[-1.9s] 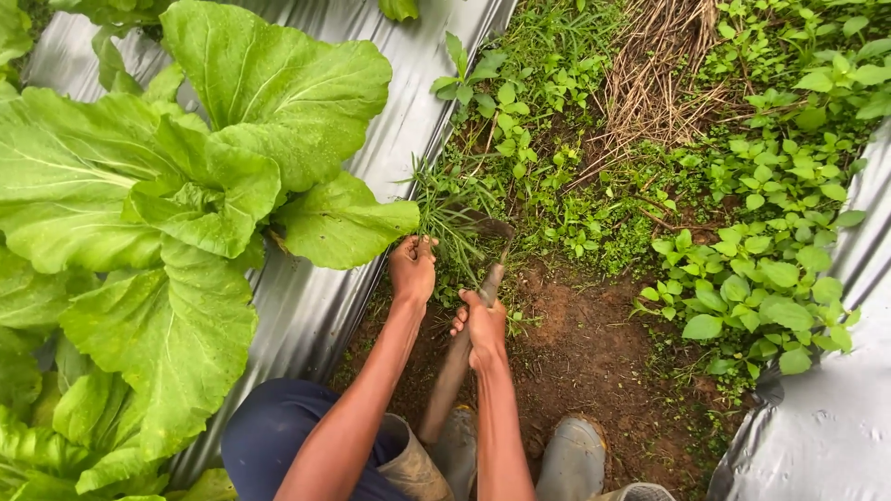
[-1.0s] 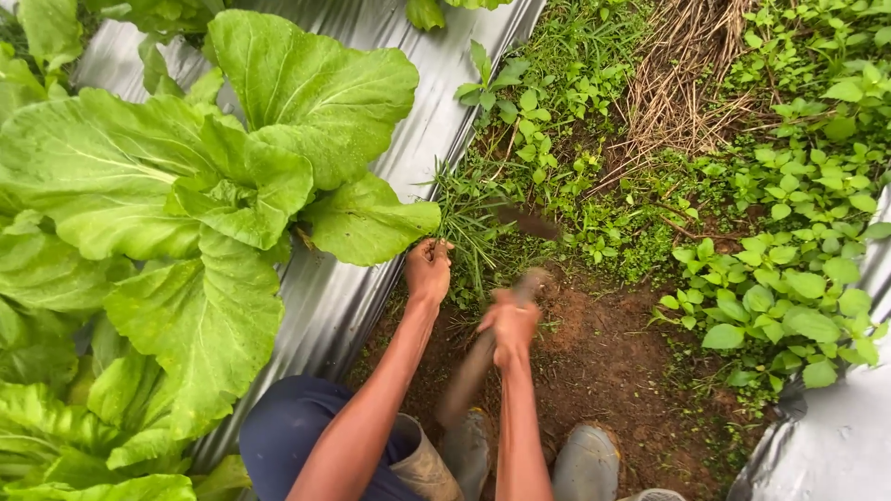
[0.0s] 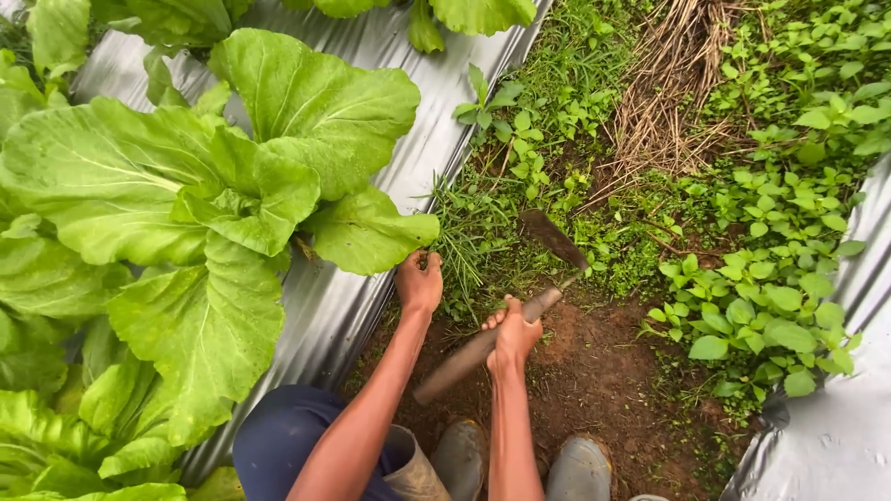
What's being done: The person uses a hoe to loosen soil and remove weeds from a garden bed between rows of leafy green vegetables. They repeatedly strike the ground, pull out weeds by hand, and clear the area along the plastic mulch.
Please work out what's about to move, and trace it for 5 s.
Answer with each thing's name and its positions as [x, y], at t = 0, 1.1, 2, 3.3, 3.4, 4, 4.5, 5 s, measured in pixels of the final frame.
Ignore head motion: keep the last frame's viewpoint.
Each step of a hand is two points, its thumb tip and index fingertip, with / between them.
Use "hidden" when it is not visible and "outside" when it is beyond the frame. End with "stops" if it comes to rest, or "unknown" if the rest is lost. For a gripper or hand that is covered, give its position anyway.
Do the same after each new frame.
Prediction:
small hoe with wooden handle: [521, 317] [569, 335] [519, 308] [508, 319] [487, 316] [524, 319] [544, 324] [508, 315]
clump of grassy weeds: [461, 237] [483, 272] [470, 295] [470, 295] [470, 295] [470, 295] [491, 306] [478, 298]
left hand: [425, 257]/[432, 263] [483, 310]/[486, 320] [424, 272]/[425, 242] [425, 264]/[429, 257] [428, 264]/[431, 260] [464, 288]/[474, 287] [471, 310]/[480, 306] [461, 319]/[467, 313]
right hand: [508, 296]/[509, 304] [555, 313]/[559, 325] [499, 293]/[501, 300] [492, 304]/[490, 309] [470, 313]/[468, 319] [503, 302]/[506, 311] [527, 305]/[530, 310] [488, 310]/[491, 316]

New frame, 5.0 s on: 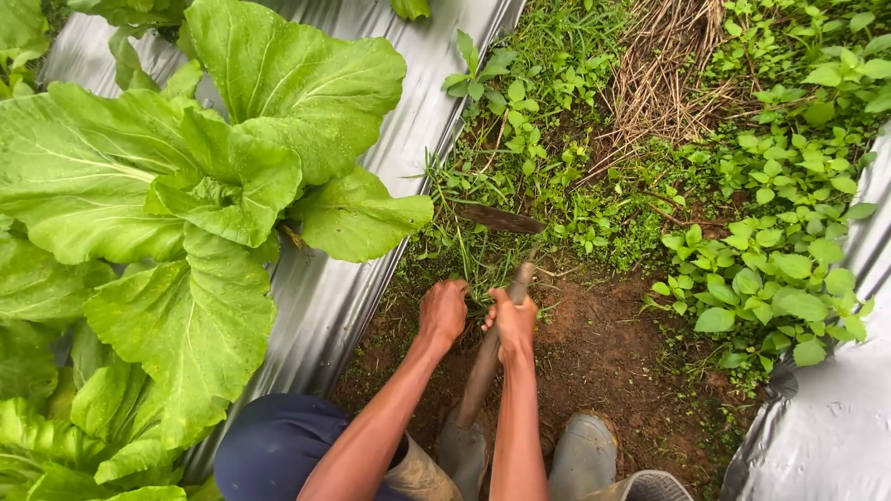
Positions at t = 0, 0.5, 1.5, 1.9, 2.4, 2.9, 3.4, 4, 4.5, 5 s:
small hoe with wooden handle: [512, 296] [525, 294] [492, 290] [498, 292] [537, 294] [505, 295] [492, 294] [568, 310] [553, 311] [554, 309]
clump of grassy weeds: [480, 281] [479, 290] [472, 299] [472, 299] [472, 299] [472, 299] [472, 299] [499, 293] [491, 301] [491, 301]
left hand: [464, 303]/[470, 297] [475, 325]/[474, 316] [439, 228]/[450, 234] [440, 234]/[452, 240] [436, 237]/[448, 242] [427, 235]/[441, 240] [434, 242]/[440, 239] [502, 324]/[492, 310] [417, 258]/[423, 227] [421, 256]/[425, 248]
right hand: [491, 293]/[494, 298] [502, 285]/[505, 291] [470, 291]/[474, 297] [480, 294]/[481, 299] [510, 287]/[516, 295] [481, 291]/[484, 293] [472, 297]/[472, 299] [547, 295]/[553, 300] [531, 298]/[537, 305] [530, 299]/[535, 307]

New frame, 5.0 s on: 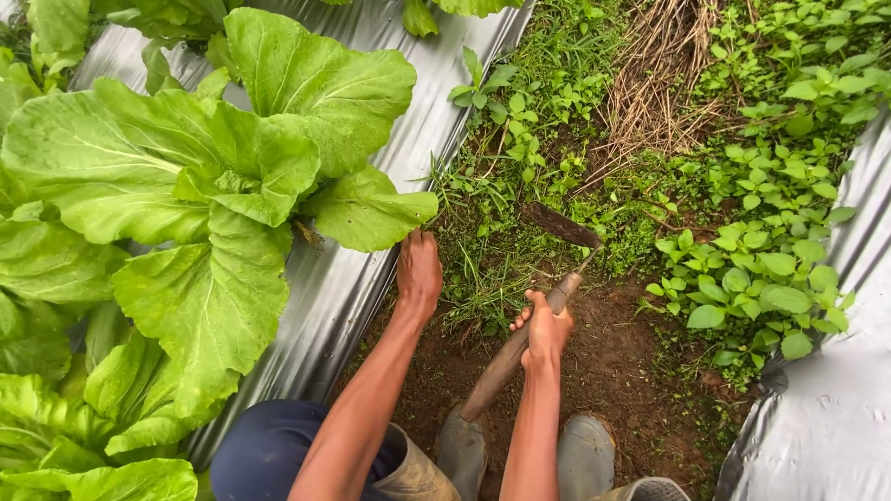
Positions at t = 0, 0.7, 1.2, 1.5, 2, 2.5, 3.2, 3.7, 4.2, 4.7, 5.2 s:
small hoe with wooden handle: [551, 303] [548, 303] [548, 301] [547, 302] [551, 303] [559, 308] [592, 316] [586, 317] [642, 337] [693, 378] [653, 379]
clump of grassy weeds: [489, 298] [489, 298] [489, 298] [489, 298] [489, 298] [489, 298] [486, 300] [519, 299] stops
left hand: [425, 253]/[429, 245] [487, 275]/[479, 275] [424, 241]/[426, 240] [430, 246]/[437, 248] [455, 261]/[463, 240] [454, 263]/[464, 262] [514, 331]/[511, 285] [490, 300]/[491, 258] [535, 283]/[539, 259] [724, 332]/[741, 332] [730, 323]/[755, 308]
right hand: [529, 293]/[534, 301] [527, 294]/[532, 302] [527, 294]/[533, 300] [525, 293]/[530, 302] [529, 295]/[535, 303] [538, 296]/[542, 303] [571, 300]/[574, 309] [569, 301]/[573, 308] [633, 308]/[643, 320] [692, 353]/[699, 364] [656, 362]/[676, 377]

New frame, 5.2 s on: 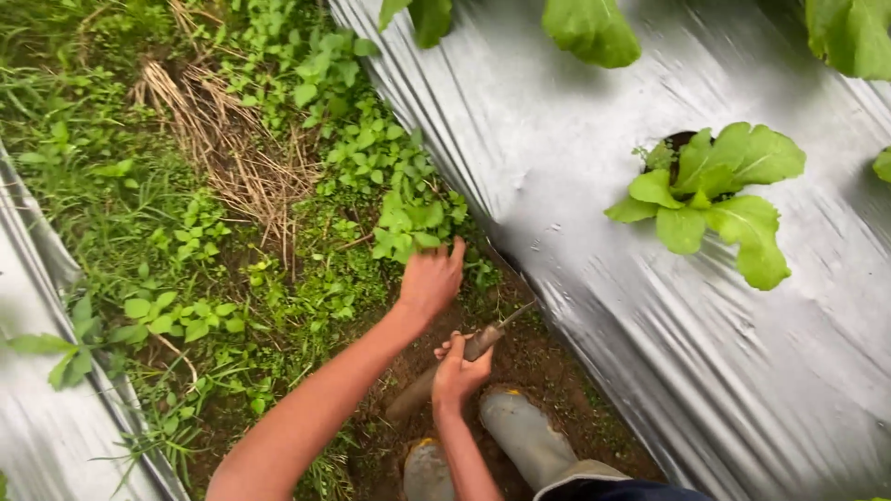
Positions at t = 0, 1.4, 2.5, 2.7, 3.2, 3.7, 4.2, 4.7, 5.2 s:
small hoe with wooden handle: [472, 347] [470, 360] [462, 355] [454, 357] [461, 345] [468, 334] [462, 332] [457, 330] [452, 319]
left hand: [459, 260]/[456, 235] [449, 273]/[449, 270] [459, 282]/[460, 271] [452, 278]/[452, 269] [442, 287]/[445, 276] [432, 279]/[438, 276] [430, 259]/[429, 254] [449, 269]/[442, 264] [437, 267]/[437, 258]
right hand: [459, 337]/[480, 325] [455, 348]/[457, 354] [450, 340]/[449, 347] [441, 343]/[444, 346] [445, 331]/[447, 340] [456, 320]/[455, 327] [446, 327]/[449, 330] [439, 322]/[441, 325] [435, 321]/[439, 323]

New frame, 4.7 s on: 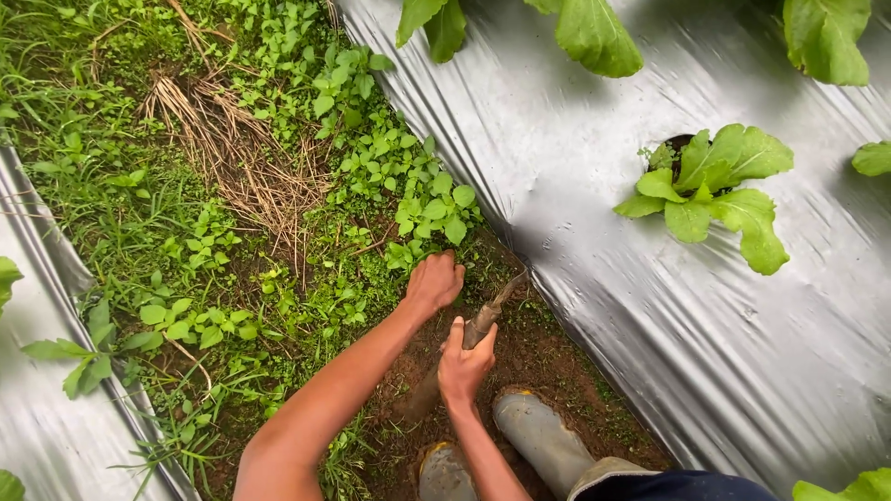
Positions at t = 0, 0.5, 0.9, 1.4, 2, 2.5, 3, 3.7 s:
small hoe with wooden handle: [476, 328] [469, 319] [474, 322] [471, 335] [478, 323] [461, 331] [462, 333] [469, 346]
left hand: [460, 274]/[452, 269] [449, 272]/[447, 264] [450, 275]/[448, 266] [443, 274]/[438, 267] [451, 277]/[442, 260] [443, 289]/[439, 280] [429, 291]/[436, 291] [427, 291]/[436, 276]
right hand: [458, 321]/[460, 325] [453, 322]/[456, 323] [455, 321]/[458, 327] [455, 323]/[456, 326] [459, 317]/[463, 319] [443, 333]/[445, 334] [445, 331]/[447, 335] [455, 338]/[459, 334]

